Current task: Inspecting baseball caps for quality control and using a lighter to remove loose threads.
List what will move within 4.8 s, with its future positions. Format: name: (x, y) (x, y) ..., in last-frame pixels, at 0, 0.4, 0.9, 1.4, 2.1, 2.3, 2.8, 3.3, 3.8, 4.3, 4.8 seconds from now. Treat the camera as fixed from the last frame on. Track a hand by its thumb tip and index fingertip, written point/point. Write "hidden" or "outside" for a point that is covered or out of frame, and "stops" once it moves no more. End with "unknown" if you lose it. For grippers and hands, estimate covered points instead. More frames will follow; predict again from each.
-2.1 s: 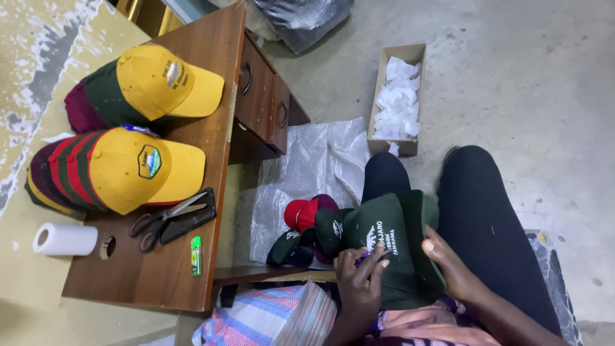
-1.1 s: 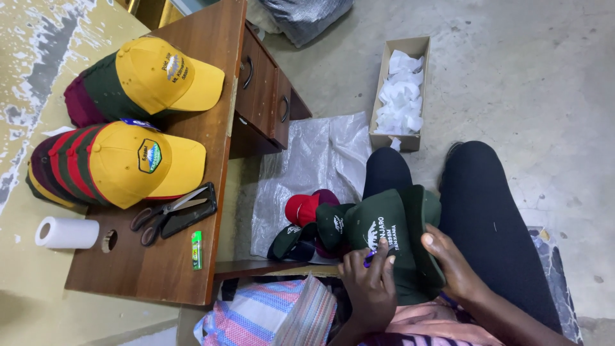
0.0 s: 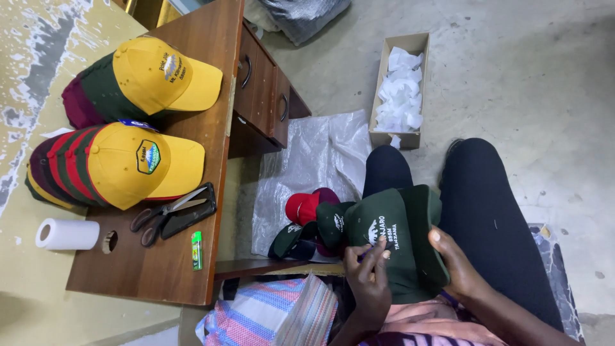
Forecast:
right hand: (434, 234)/(406, 228) (433, 236)/(404, 226) (436, 236)/(407, 226) (439, 234)/(410, 222) (437, 237)/(417, 218) (441, 234)/(420, 220) (438, 239)/(414, 222) (433, 245)/(413, 224) stops

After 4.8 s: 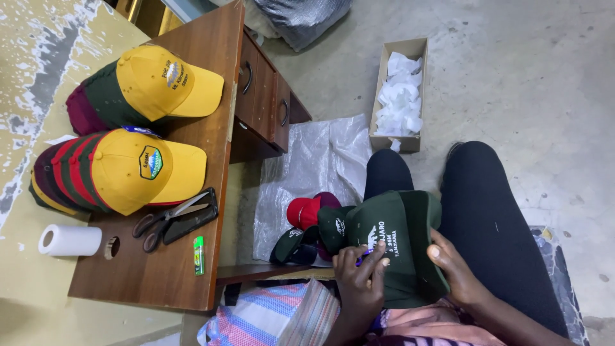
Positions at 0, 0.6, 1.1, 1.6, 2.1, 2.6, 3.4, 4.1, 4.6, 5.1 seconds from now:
purple thread snips: (365, 256) (366, 254) (364, 255) (365, 254) (368, 272) (370, 271) (360, 272) (354, 274) stops
left hand: (385, 262)/(384, 243) (382, 257)/(385, 241) (383, 257)/(383, 240) (384, 260)/(380, 239) (384, 269)/(372, 241) (381, 271)/(378, 249) (373, 261)/(372, 245) (374, 271)/(371, 249) (376, 265)/(371, 246) (374, 263)/(371, 244)
right hand: (431, 249)/(409, 224) (432, 248)/(414, 223) (432, 247)/(413, 223) (437, 246)/(414, 226) (440, 283)/(417, 225) (441, 289)/(420, 225) (445, 300)/(418, 230) (445, 293)/(419, 225) stops

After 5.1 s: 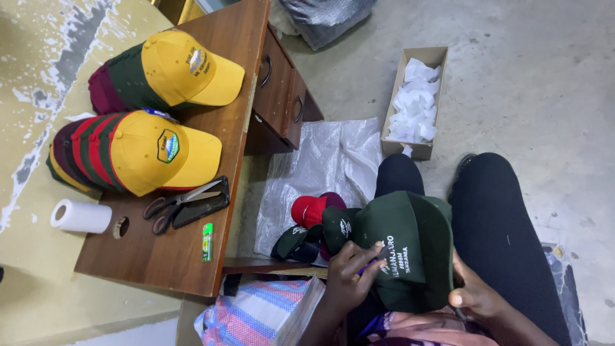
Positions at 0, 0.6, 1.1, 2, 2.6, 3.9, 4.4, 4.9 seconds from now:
purple thread snips: (363, 270) (364, 273) (361, 272) (360, 269) (369, 270) (384, 267) stops
left hand: (383, 265)/(381, 246) (383, 263)/(383, 246) (381, 273)/(383, 252) (380, 267)/(381, 250) (387, 268)/(385, 249) (394, 265)/(398, 248) (393, 265)/(397, 250) (396, 270)/(397, 249)
right hand: (452, 301)/(431, 232) (452, 304)/(435, 227) (452, 299)/(434, 227) (451, 303)/(432, 225) (453, 253)/(433, 228) (440, 266)/(420, 239) (442, 269)/(419, 241) (448, 253)/(426, 229)

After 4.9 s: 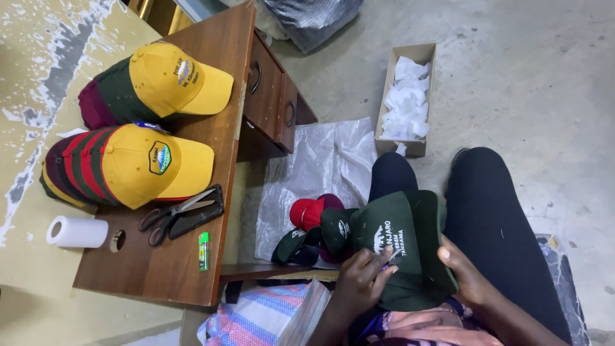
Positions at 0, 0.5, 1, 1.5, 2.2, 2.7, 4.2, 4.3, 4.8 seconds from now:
right hand: (443, 250)/(421, 227) (439, 259)/(415, 234) (439, 261)/(414, 234) (441, 251)/(416, 232) (457, 239)/(425, 236) stops

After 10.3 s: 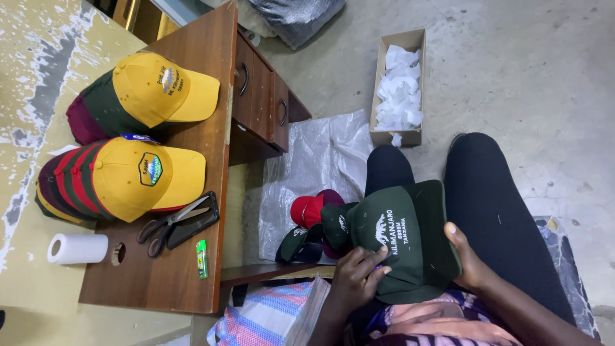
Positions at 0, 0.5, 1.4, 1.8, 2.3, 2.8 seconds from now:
left hand: (387, 269)/(387, 251) (384, 266)/(383, 248) (383, 265)/(383, 245) stops
right hand: (454, 226)/(423, 220) (454, 227)/(425, 222) (441, 251)/(420, 221) (440, 251)/(421, 220) (439, 250)/(423, 218) (441, 261)/(422, 219)

